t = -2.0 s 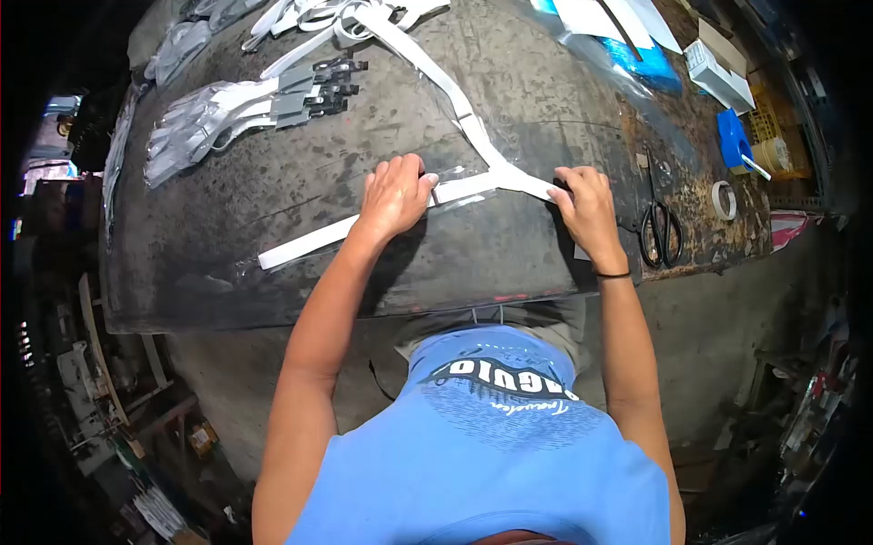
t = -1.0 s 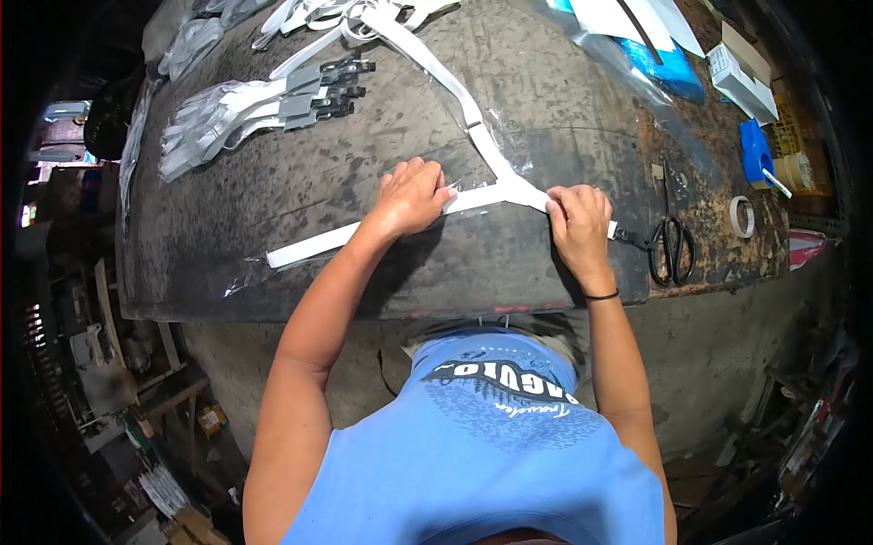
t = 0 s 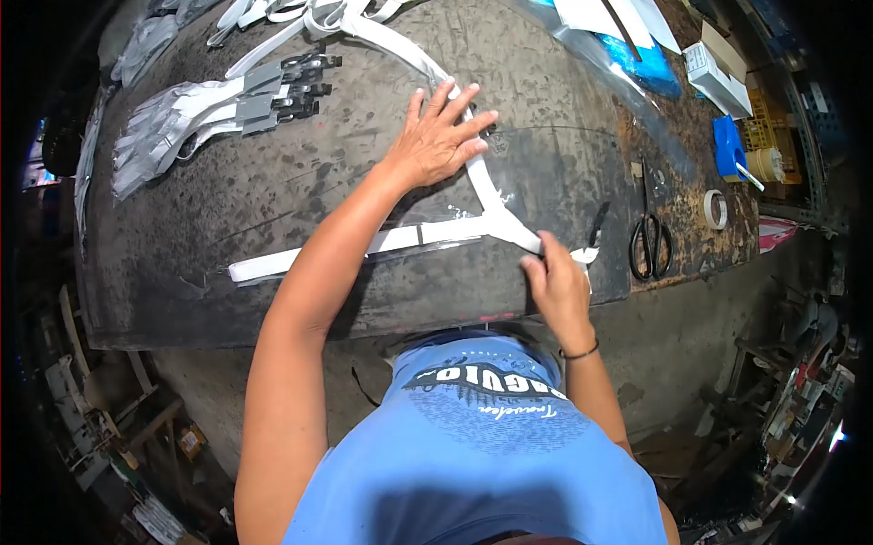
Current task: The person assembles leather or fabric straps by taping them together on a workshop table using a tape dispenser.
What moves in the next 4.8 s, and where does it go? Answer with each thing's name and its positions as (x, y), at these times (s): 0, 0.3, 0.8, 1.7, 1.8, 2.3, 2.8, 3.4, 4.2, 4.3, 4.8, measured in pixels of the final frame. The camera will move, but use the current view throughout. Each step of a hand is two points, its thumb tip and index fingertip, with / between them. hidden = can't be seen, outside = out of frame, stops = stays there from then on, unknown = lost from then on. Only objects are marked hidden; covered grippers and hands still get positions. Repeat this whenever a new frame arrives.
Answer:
white Y-shaped suspenders with tag: (498, 222) (514, 205) (512, 204) (502, 205) (497, 202) (511, 209) (508, 208) (504, 206) (511, 205) (514, 207) (517, 210)
left hand: (482, 145)/(492, 112) (481, 137)/(485, 107) (481, 142)/(487, 122) (490, 144)/(486, 141) (490, 145)/(486, 141) (491, 144)/(489, 136) (464, 148)/(472, 133) (480, 144)/(490, 133) (483, 149)/(492, 138) (480, 147)/(494, 136) (427, 189)/(411, 184)
right hand: (532, 261)/(546, 233) (544, 230)/(539, 210) (551, 207)/(524, 198) (526, 189)/(498, 172) (517, 181)/(490, 165) (577, 233)/(564, 247) (548, 220)/(517, 214) (530, 207)/(509, 194) (526, 198)/(522, 199) (567, 224)/(561, 225) (580, 237)/(585, 221)

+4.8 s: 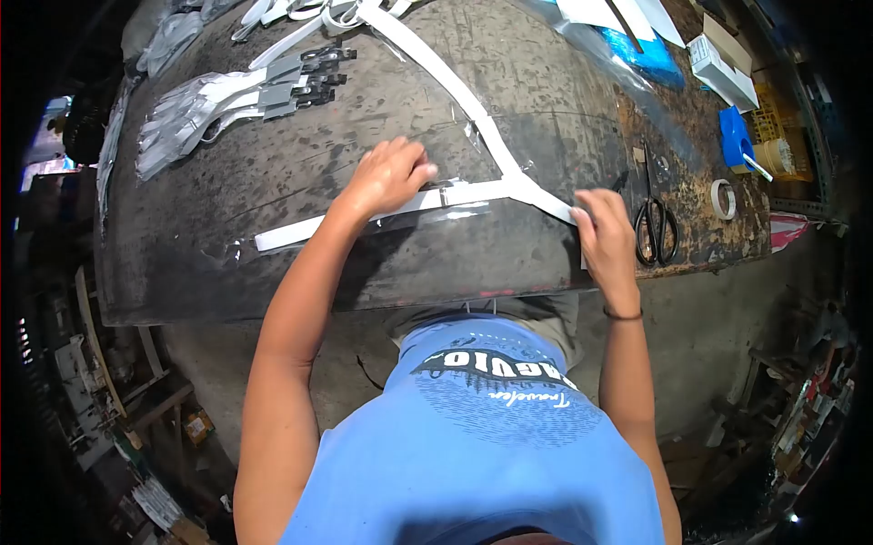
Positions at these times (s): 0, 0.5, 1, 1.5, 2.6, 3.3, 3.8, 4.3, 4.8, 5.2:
left hand: (432, 166)/(417, 163) (430, 198)/(408, 190) (431, 218)/(410, 196) (450, 191)/(438, 189) (302, 242)/(274, 216) (476, 268)/(469, 230) (562, 286)/(565, 241) (561, 278)/(564, 238) (553, 293)/(566, 261) (537, 277)/(537, 270)
right hand: (579, 212)/(583, 196) (551, 200)/(560, 198) (543, 202)/(554, 205) (545, 198)/(552, 205) (523, 196)/(551, 197) (614, 225)/(608, 209) (610, 235)/(603, 236) (612, 247)/(611, 239) (632, 262)/(633, 247) (685, 262)/(685, 259)

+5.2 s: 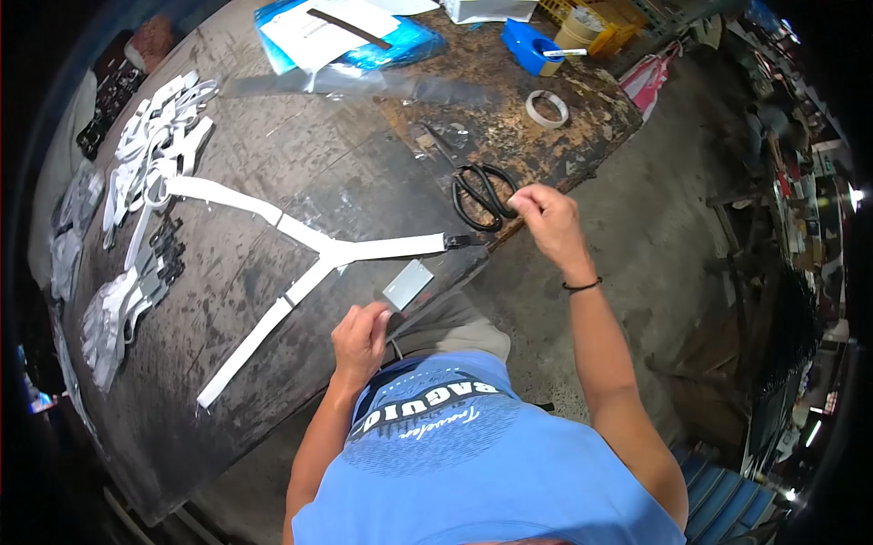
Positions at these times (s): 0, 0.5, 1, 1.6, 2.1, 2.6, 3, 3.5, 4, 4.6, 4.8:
black scissors: (469, 180) (469, 180) (469, 180) (469, 180) (469, 180) (469, 180) (469, 180) (469, 180) (469, 180) (461, 177) (487, 165)
left hand: (385, 314)/(381, 309) (381, 307)/(377, 310) (379, 308)/(377, 309) (382, 317)/(381, 320) (488, 297)/(485, 292) (523, 314)/(513, 310) (525, 274)/(515, 274) (548, 200)/(549, 213) (555, 196)/(553, 206) (568, 202)/(559, 201) (553, 210)/(546, 204)
right hand: (515, 203)/(517, 198) (586, 166)/(584, 175) (568, 199)/(567, 205) (548, 182)/(549, 208) (543, 193)/(545, 208) (534, 187)/(536, 203) (540, 199)/(537, 203) (555, 201)/(554, 205) (559, 210)/(560, 217) (473, 199)/(478, 165) (510, 188)/(497, 153)

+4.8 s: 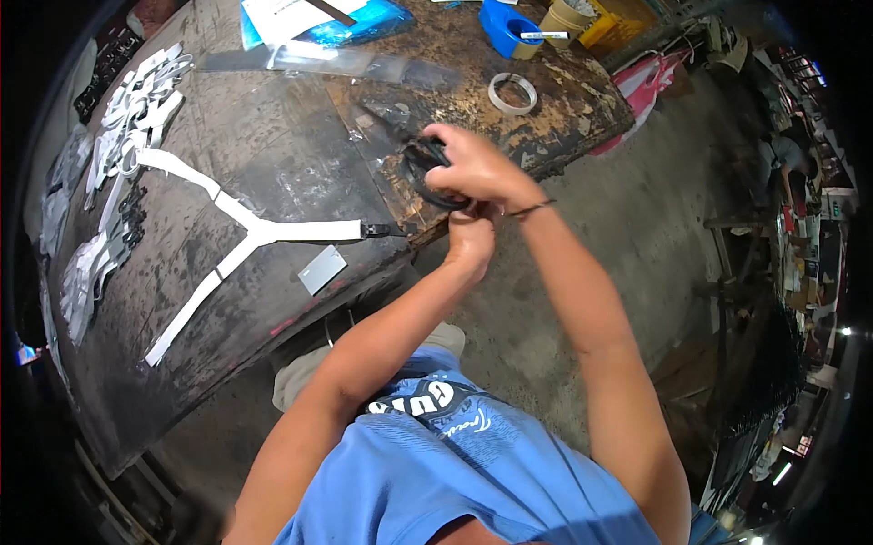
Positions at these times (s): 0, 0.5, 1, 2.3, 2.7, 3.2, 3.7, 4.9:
black scissors: (416, 150) (591, 234) (565, 219) (569, 276) (592, 254) (601, 256) (581, 222) (555, 199)
left hand: (499, 205)/(494, 198) (499, 211)/(488, 209) (488, 209)/(484, 204) (418, 305)/(406, 284) (487, 193)/(498, 223) (488, 171)/(513, 192) (499, 183)/(510, 188) (497, 185)/(506, 185)
right hand: (438, 177)/(433, 136) (591, 250)/(582, 233) (564, 235)/(558, 215) (584, 310)/(559, 266) (618, 292)/(578, 249) (624, 288)/(583, 253) (590, 235)/(573, 220) (563, 217)/(551, 198)

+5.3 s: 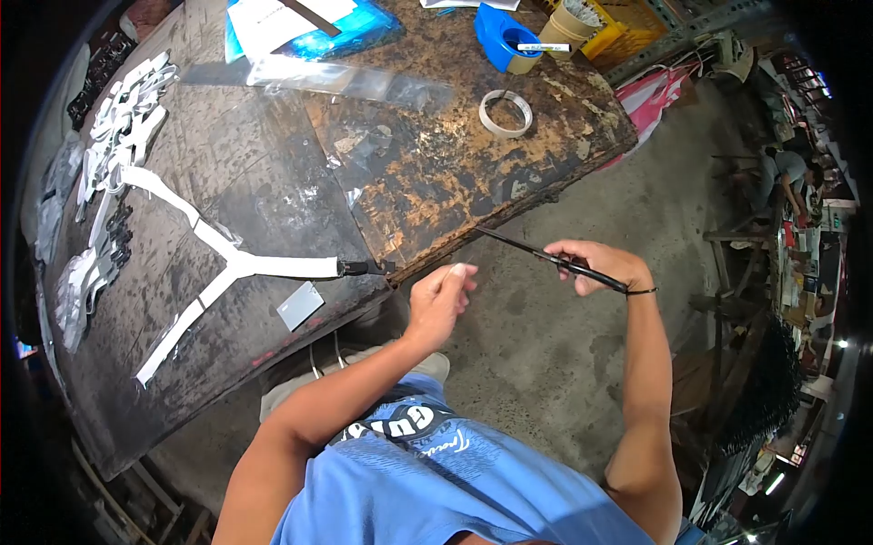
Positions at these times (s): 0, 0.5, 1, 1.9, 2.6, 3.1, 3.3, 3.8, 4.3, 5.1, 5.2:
black scissors: (557, 260) (578, 141) (565, 144) stops
small clear plastic bag: hidden hidden hidden hidden hidden hidden hidden (222, 128) (216, 162) (212, 264) (225, 256)
left hand: (460, 266)/(473, 271) (435, 295)/(450, 296) (410, 301)/(428, 305) (281, 376)/(289, 366) (205, 330)/(203, 318) (234, 341)/(235, 340) (236, 338)/(237, 339) (236, 338)/(235, 340) (220, 334)/(220, 337) (124, 337)/(120, 323) (123, 323)/(130, 313)
right hand: (571, 292)/(545, 254) (563, 154)/(588, 139) (446, 252)/(449, 242) (405, 317)/(410, 322) (445, 285)/(449, 281) (370, 155)/(380, 151) (364, 126)/(371, 121) (235, 122)/(238, 113) (195, 144)/(196, 137) (154, 321)/(156, 313) (162, 314)/(168, 305)

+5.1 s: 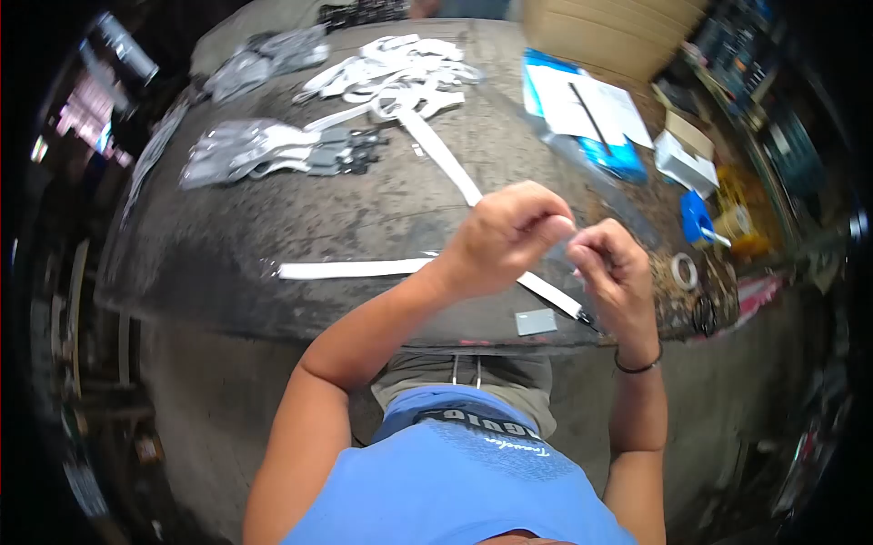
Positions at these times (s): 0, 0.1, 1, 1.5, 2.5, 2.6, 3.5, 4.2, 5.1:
white Y-shaped suspenders with tag: (471, 204) (471, 204) (471, 204) (535, 268) (534, 264) (536, 266) (527, 246) stops
small clear plastic bag: (570, 252) (581, 255) (659, 365) (655, 367) (629, 373) (627, 367) (625, 303) (638, 302) (633, 299)
left hand: (567, 239)/(568, 229) (573, 232)/(573, 231) (542, 343)/(552, 312) (536, 337)/(550, 311) (563, 311)/(578, 296) (564, 312)/(576, 298) (568, 258)/(572, 253) stops
right hand: (570, 252)/(575, 249) (583, 254)/(585, 253) (688, 346)/(682, 347) (682, 346)/(677, 345) (640, 360)/(639, 363) (640, 357)/(639, 358) (651, 293)/(648, 294) (643, 286)/(646, 287) (642, 286)/(645, 283)

